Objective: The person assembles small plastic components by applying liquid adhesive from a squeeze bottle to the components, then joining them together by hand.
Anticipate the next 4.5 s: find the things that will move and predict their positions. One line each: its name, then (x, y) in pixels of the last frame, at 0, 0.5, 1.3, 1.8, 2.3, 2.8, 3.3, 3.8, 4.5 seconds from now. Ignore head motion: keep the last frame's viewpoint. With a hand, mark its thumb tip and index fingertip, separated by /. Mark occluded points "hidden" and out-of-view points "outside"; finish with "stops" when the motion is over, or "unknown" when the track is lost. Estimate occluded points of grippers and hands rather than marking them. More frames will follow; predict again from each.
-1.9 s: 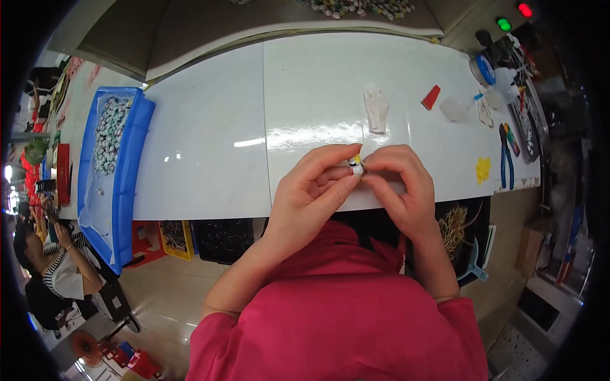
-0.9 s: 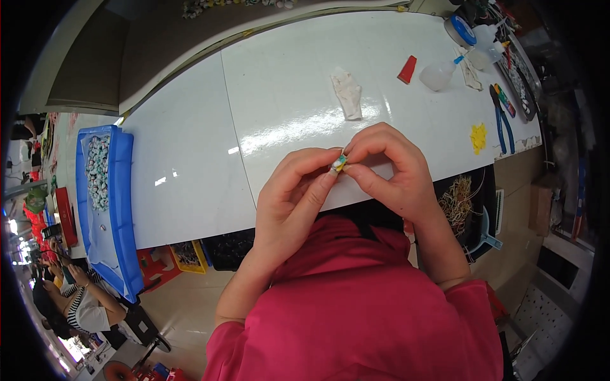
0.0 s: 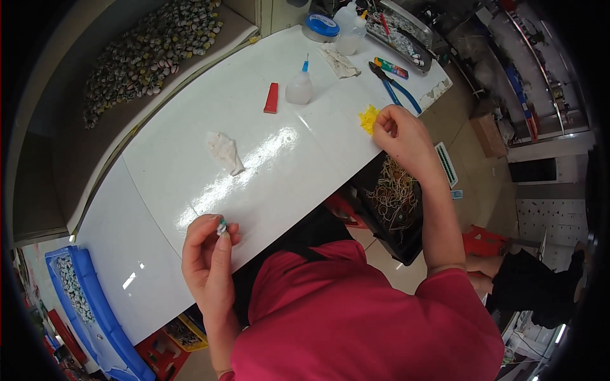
small white and teal plastic figurine: (221, 228) (238, 211) (240, 242) (228, 247) (232, 244) (231, 242) (227, 237) (196, 232) (232, 214)
left hand: (223, 239)/(215, 220) (235, 236)/(217, 213) (229, 249)/(227, 234) (220, 254)/(220, 237) (226, 252)/(224, 233) (225, 252)/(225, 232) (220, 247)/(212, 233) (205, 244)/(187, 225) (232, 224)/(221, 208)
right hand: (379, 129)/(384, 124) (259, 223)/(248, 206) (249, 250)/(250, 236) (236, 255)/(236, 240) (239, 251)/(240, 238) (239, 249)/(237, 240) (235, 245)/(234, 235) (210, 242)/(212, 228) (248, 228)/(245, 213)

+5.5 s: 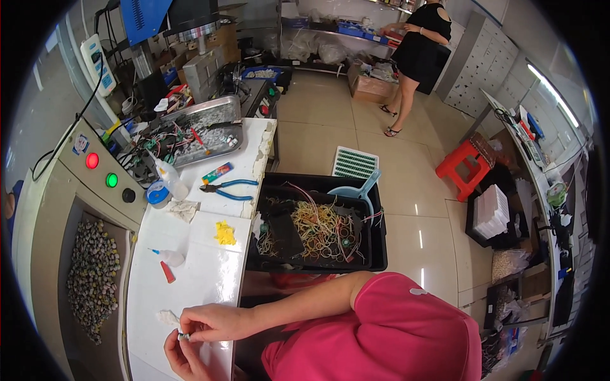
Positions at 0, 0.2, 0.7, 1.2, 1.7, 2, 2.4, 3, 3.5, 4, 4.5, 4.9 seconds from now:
small white and teal plastic figurine: (184, 336) (185, 334) (185, 343) (175, 349) (158, 361) (158, 360) (152, 359) (142, 358) (148, 362) (146, 369) (152, 378) (161, 370)
left hand: (184, 340)/(180, 332) (184, 338)/(181, 331) (184, 348)/(182, 341) (174, 354)/(169, 345) (158, 363)/(153, 355) (160, 364)/(153, 357) (158, 361)/(150, 354) (142, 365)/(136, 358) (146, 370)/(141, 363) (146, 376)/(140, 367) outside/(147, 376) (157, 379)/(153, 370)
right hand: (193, 340)/(189, 331) (195, 339)/(192, 330) (197, 346)/(191, 337) (186, 354)/(180, 344) (203, 226)/(214, 165) (207, 220)/(196, 227) (158, 363)/(149, 353) (150, 358)/(144, 351) (157, 363)/(150, 356) (157, 372)/(149, 365) outside/(153, 375) (170, 374)/(163, 365)

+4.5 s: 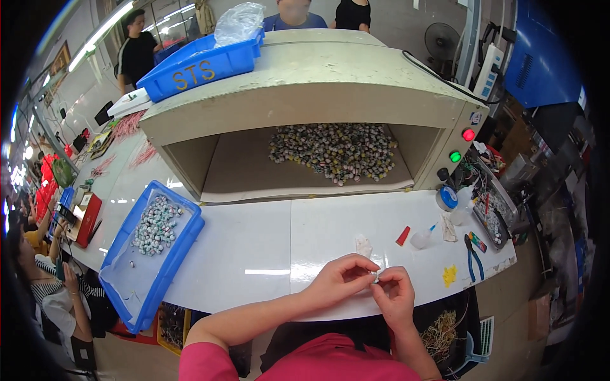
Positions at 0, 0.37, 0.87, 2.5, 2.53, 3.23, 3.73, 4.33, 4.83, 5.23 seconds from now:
small white and teal plastic figurine: (376, 277) (386, 284) (387, 290) (378, 291) (379, 291) (378, 292) (381, 292) (378, 295) (383, 290) (384, 294)
translucent glue squeeze bottle with blue needle tip: (422, 238) (422, 238) (422, 238) (422, 238) (422, 238) (422, 238) (422, 238) (422, 238) (422, 238) (438, 240)
left hand: (368, 280)/(375, 271) (378, 283)/(383, 275) (382, 291)/(387, 282) (373, 293)/(378, 283) (373, 293)/(378, 283) (372, 294)/(377, 284) (377, 300)/(382, 282) (373, 301)/(381, 287) (380, 294)/(386, 283) (383, 301)/(385, 289)
right hand: (371, 287)/(381, 279) (378, 291)/(390, 284) (387, 296)/(392, 288) (380, 297)/(385, 291) (380, 297)/(385, 292) (378, 299)/(385, 293) (380, 299)/(388, 291) (378, 301)/(383, 295) (399, 296)/(406, 286) (429, 254)/(439, 241)

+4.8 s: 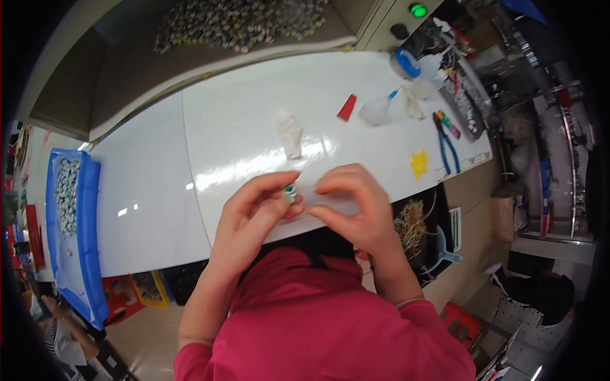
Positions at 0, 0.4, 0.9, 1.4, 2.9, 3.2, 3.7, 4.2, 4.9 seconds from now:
small white and teal plastic figurine: (290, 193) (293, 199) (277, 210) (276, 210) (293, 207) (294, 210) (298, 208) (312, 204) (329, 171)
translucent glue squeeze bottle with blue needle tip: (376, 110) (385, 105) (396, 200) (362, 209) (378, 119) stops
left hand: (282, 201)/(294, 178) (294, 212)/(293, 189) (282, 220)/(282, 198) (281, 221)/(280, 196) (288, 221)/(296, 190) (288, 224)/(296, 194) (293, 220)/(299, 192) (303, 227)/(307, 201) (322, 196)/(326, 165)
right hand: (322, 200)/(332, 183) (372, 121)/(388, 101) (354, 227)/(365, 193) (335, 238)/(348, 207) (307, 212)/(305, 199) (303, 214)/(303, 203) (306, 211)/(306, 202) (330, 200)/(331, 195) (343, 176)/(339, 171)

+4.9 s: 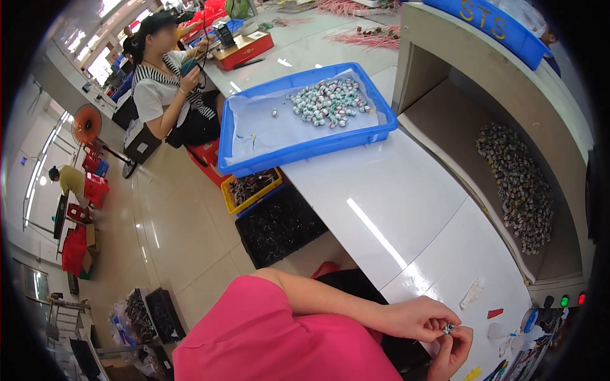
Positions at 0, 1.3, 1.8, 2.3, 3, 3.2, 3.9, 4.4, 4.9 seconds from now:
small white and teal plastic figurine: (448, 329) (437, 334) (435, 336) (434, 335) (434, 335) (432, 335) (427, 332) (419, 332) (421, 327)
left hand: (436, 335)/(455, 326) (426, 339)/(438, 331) (423, 339)/(436, 332) (422, 339)/(435, 331) (421, 338)/(434, 331) (420, 338)/(433, 330) (419, 332)/(433, 325) (414, 331)/(427, 322) (409, 327)/(428, 320)
right hand: (445, 337)/(448, 333) (435, 339)/(438, 339) (434, 339)/(436, 341) (433, 338)/(436, 340) (433, 338)/(436, 339) (432, 339)/(435, 339) (426, 334)/(431, 336) (421, 337)/(425, 337) (421, 336)/(428, 333)

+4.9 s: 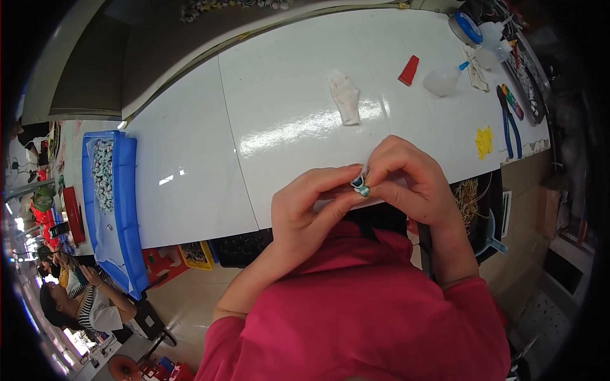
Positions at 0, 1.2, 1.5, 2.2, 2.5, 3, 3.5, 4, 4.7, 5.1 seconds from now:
small white and teal plastic figurine: (360, 185) (346, 180) (358, 180) (362, 187) (391, 169) (424, 148) (420, 142) (415, 148) (411, 150) (409, 152)
left hand: (353, 198)/(355, 170) (337, 197)/(342, 162) (347, 194)/(351, 160) (349, 204)/(356, 170) (378, 192)/(380, 161) (416, 172)/(421, 137) (417, 169)/(418, 141) (413, 177)/(413, 149) (410, 180)/(408, 150) (408, 180)/(405, 152)
right hand: (374, 191)/(374, 181) (359, 197)/(361, 183) (367, 195)/(372, 182) (371, 200)/(376, 190) (398, 180)/(402, 177) (425, 159)/(429, 153) (427, 151)/(431, 146) (424, 156)/(428, 153) (419, 157)/(425, 153) (417, 159)/(421, 155)

